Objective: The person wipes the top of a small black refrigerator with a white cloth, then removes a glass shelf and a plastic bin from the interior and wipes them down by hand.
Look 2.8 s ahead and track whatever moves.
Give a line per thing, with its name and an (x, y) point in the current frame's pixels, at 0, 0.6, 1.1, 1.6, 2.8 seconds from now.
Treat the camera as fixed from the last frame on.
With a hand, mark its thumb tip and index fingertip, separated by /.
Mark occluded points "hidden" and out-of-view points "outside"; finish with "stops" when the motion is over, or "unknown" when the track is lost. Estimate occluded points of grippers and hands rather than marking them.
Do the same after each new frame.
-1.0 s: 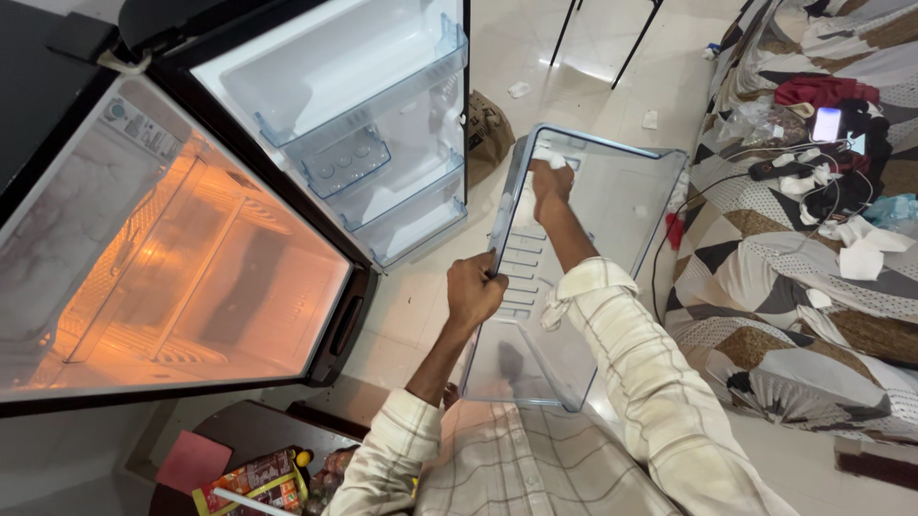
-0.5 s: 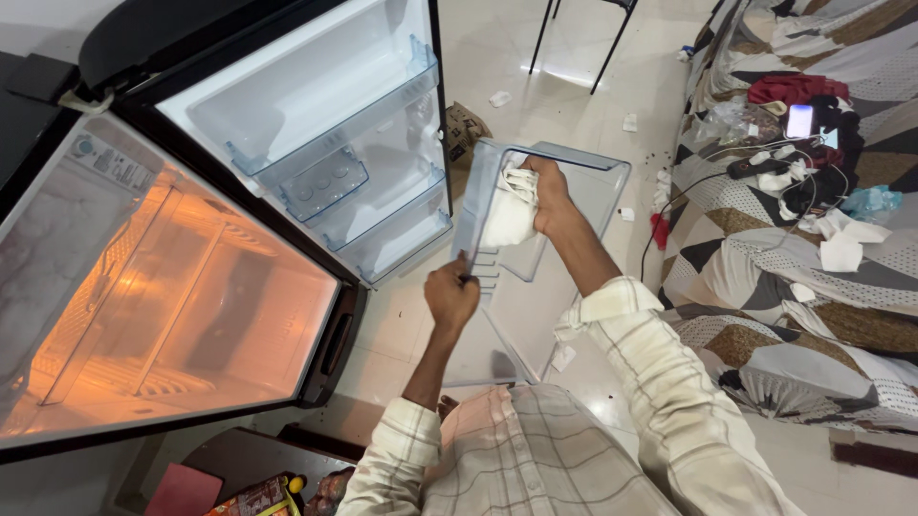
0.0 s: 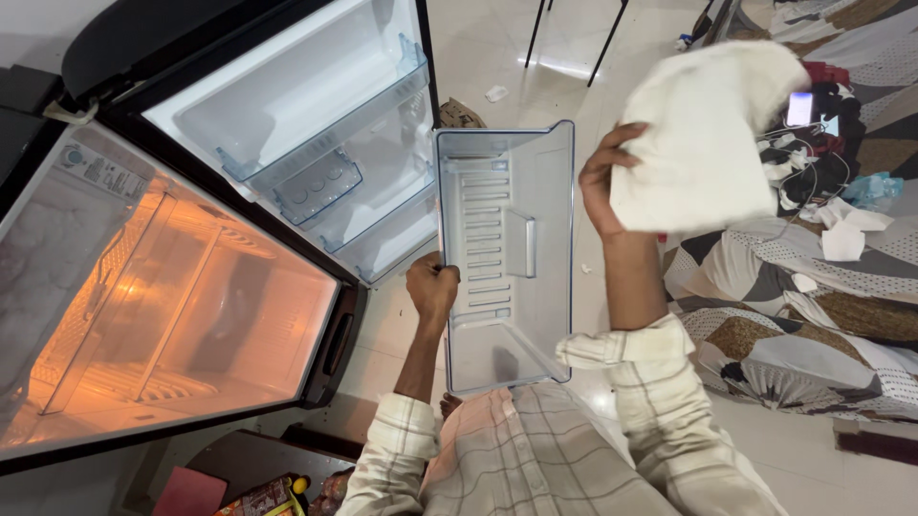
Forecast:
white cloth: (703, 139) (508, 166) (516, 166) (504, 175) (489, 154)
right hand: (666, 130)/(654, 119) (539, 170)/(527, 163) (551, 154)/(532, 141) (527, 156)/(511, 146) (500, 180)/(519, 145)

